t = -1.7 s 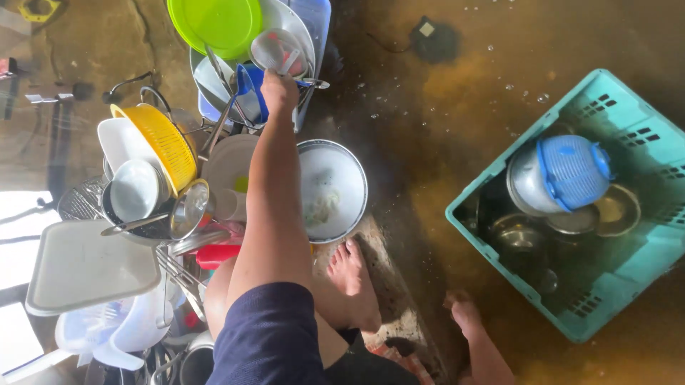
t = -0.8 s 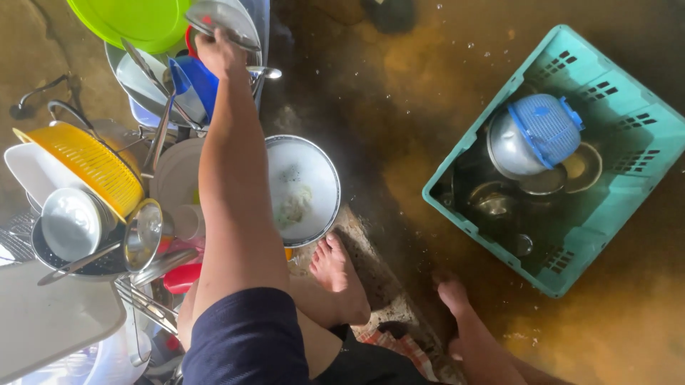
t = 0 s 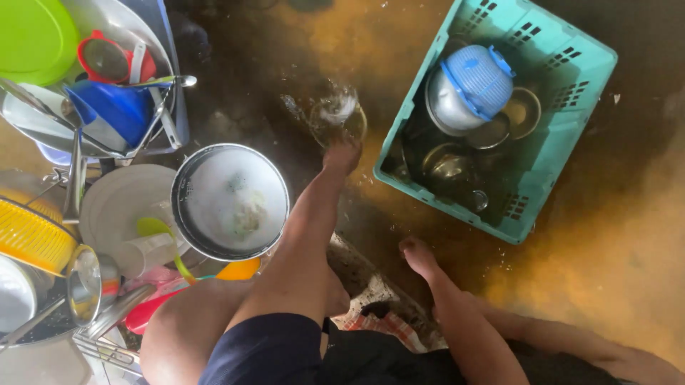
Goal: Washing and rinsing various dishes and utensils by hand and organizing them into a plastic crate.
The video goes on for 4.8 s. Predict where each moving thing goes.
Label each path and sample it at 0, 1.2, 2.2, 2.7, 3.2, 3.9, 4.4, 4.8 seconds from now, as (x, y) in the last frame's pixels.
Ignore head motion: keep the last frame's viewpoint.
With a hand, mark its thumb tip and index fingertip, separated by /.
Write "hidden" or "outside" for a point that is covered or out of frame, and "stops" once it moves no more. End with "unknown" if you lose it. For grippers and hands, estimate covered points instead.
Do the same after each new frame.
round metal mesh strainer: (337, 120) (426, 125) (430, 114) stops
blue plastic funnel: (113, 110) (113, 110) (132, 124) (86, 104) (286, 52) (328, 119) (341, 119) (339, 116)
left hand: (355, 151)/(345, 137) (407, 98)/(408, 76) (104, 114)/(92, 118) (29, 121)/(46, 118) (299, 39)/(286, 28) (338, 144)/(339, 140) (344, 137)/(333, 135) (331, 104)/(330, 102)
right hand: (403, 239)/(401, 240) (414, 234)/(410, 234) (404, 241)/(400, 242) (402, 240)/(399, 239) (411, 233)/(408, 230) (421, 237)/(420, 237) (421, 235)/(419, 235) (412, 233)/(411, 232)

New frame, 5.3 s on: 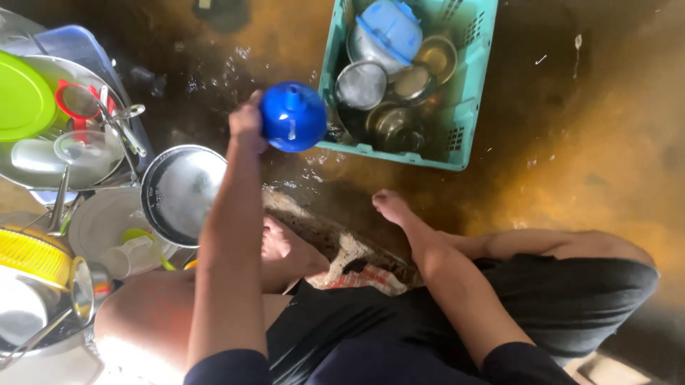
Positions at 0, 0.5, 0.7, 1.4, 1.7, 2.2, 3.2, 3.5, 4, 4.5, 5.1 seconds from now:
blue plastic funnel: (292, 115) (384, 111) (373, 113) (373, 104) stops
small metal tongs: (97, 146) (97, 146) (97, 146) (97, 146) (97, 146) (95, 146) (343, 156) (353, 175) (367, 181) (372, 179) (392, 199)
thin metal fork: hidden hidden hidden hidden hidden (97, 196) (314, 212) (343, 214) hidden hidden hidden
left hand: (258, 91)/(261, 109) (381, 97)/(362, 91) (369, 103)/(342, 101) (203, 105)/(200, 108) (119, 159)/(112, 154) (130, 166)/(118, 160) (326, 157)/(324, 170) (355, 172)/(351, 182) (340, 149)/(346, 158) (341, 182)/(337, 183) (354, 212)/(354, 197)
right hand: (372, 201)/(373, 200) (387, 198)/(388, 201) (393, 198)/(395, 201) (375, 200)/(374, 202) (376, 202)/(374, 205) (366, 199)/(362, 201) (351, 200)/(369, 159) (338, 207)/(363, 155) (359, 187)/(361, 173) (370, 194)/(371, 170) (399, 207)/(400, 194)

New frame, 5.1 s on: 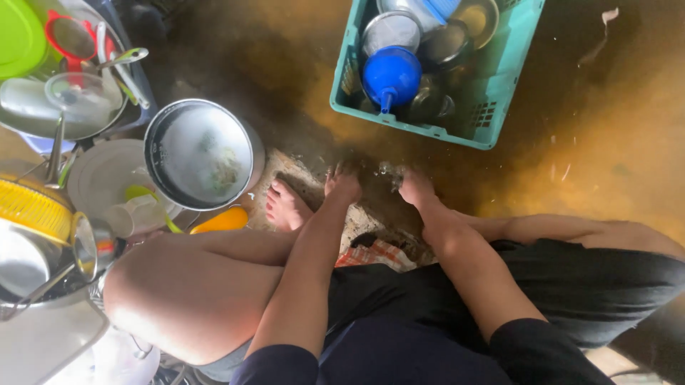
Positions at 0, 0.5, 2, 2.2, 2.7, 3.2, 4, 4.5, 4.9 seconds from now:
small metal tongs: (394, 174) (370, 121) (329, 93) stops
long metal spoon: (122, 59) (122, 59) (122, 59) (115, 70) (121, 58) (129, 42) (274, 96) (325, 115) (333, 132)
left hand: (355, 184)/(356, 169) (364, 162)/(354, 168) (120, 74)/(84, 51) (123, 77)/(101, 49) outside outside (301, 175)/(294, 166) (343, 166)/(338, 162) (341, 145)/(341, 151)
right hand: (400, 182)/(403, 170) (353, 133)/(358, 116) (370, 168)/(365, 166) (372, 170)/(366, 168) (372, 172)/(369, 170) (366, 168)/(366, 164) (387, 170)/(389, 164) (392, 164)/(389, 166) (362, 152)/(352, 152)

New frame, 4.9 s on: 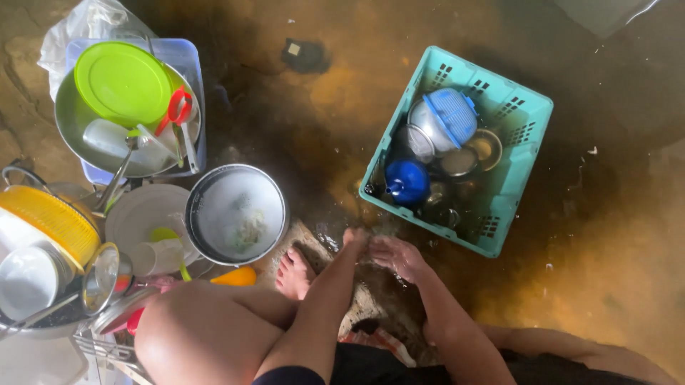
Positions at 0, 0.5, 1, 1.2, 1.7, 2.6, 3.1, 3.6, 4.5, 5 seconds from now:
long metal spoon: (356, 214) (364, 240) (310, 187) (298, 152) (438, 184) hidden hidden hidden hidden hidden
small red strainer: (180, 107) (180, 107) (180, 107) (180, 107) (180, 107) (180, 107) (159, 114) (297, 132) (394, 213) (427, 163)
left hand: (364, 229)/(361, 233) (364, 233)/(363, 230) (328, 209)/(306, 204) (310, 196)/(297, 183) (398, 193)/(412, 187) (165, 157)/(155, 136) (179, 120)/(179, 121) (301, 145)/(299, 143) (406, 223)/(406, 220) (435, 137)/(431, 111)
right hand: (388, 242)/(377, 240) (413, 250)/(411, 251) (391, 242)/(390, 241) (388, 246)/(391, 245) (384, 250)/(384, 249) (393, 256)/(388, 257) (391, 260)/(387, 262) (386, 259)/(383, 258) (390, 244)/(386, 244) (399, 246)/(395, 249)

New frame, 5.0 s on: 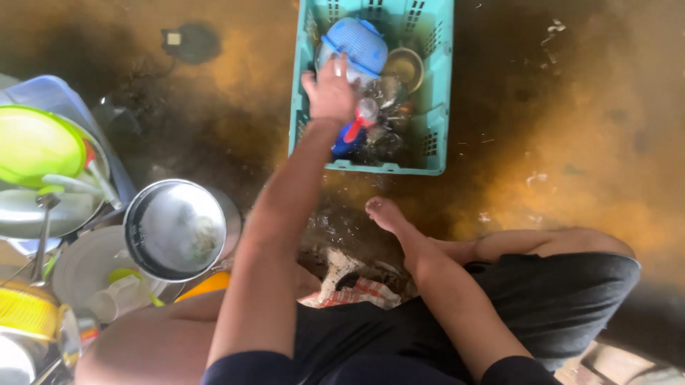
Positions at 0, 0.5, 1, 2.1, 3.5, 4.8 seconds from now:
long metal tongs: (43, 244) (43, 244) (58, 232) (235, 117) (235, 106) (362, 140)
left hand: (354, 86)/(340, 58) (75, 184)/(56, 174) (66, 241)/(59, 234) (237, 128)/(231, 134) (252, 134)/(246, 129) (78, 163)/(59, 155)
right hand: (368, 207)/(367, 210) (367, 212)/(363, 214) (360, 215)/(358, 212) (365, 213)/(365, 208) (361, 187)/(364, 186) (364, 211)/(359, 212)

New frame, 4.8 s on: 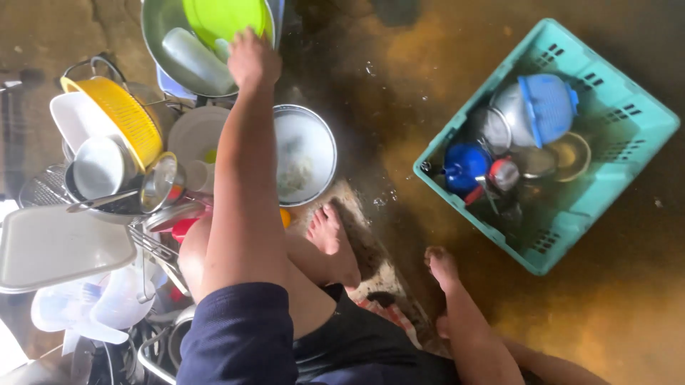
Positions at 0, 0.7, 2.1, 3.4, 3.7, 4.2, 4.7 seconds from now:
clear round plastic lid: hidden (262, 34) (489, 170) (528, 231) stops
red silicone brush with clear handle: (267, 71) (267, 71) (267, 71) (257, 67) (264, 62) (407, 77) (421, 212)
left hand: (264, 52)/(256, 36) (250, 31)/(249, 23) (509, 169)/(506, 164) (268, 101)/(258, 95) (262, 75)/(248, 84) (383, 90)/(373, 99) (436, 226)/(430, 226)
right hand: (433, 254)/(426, 250) (427, 254)/(425, 258) (440, 249)/(437, 248) (433, 259)/(428, 256) (433, 258)/(426, 254) (430, 253)/(427, 250) (476, 256)/(476, 254)

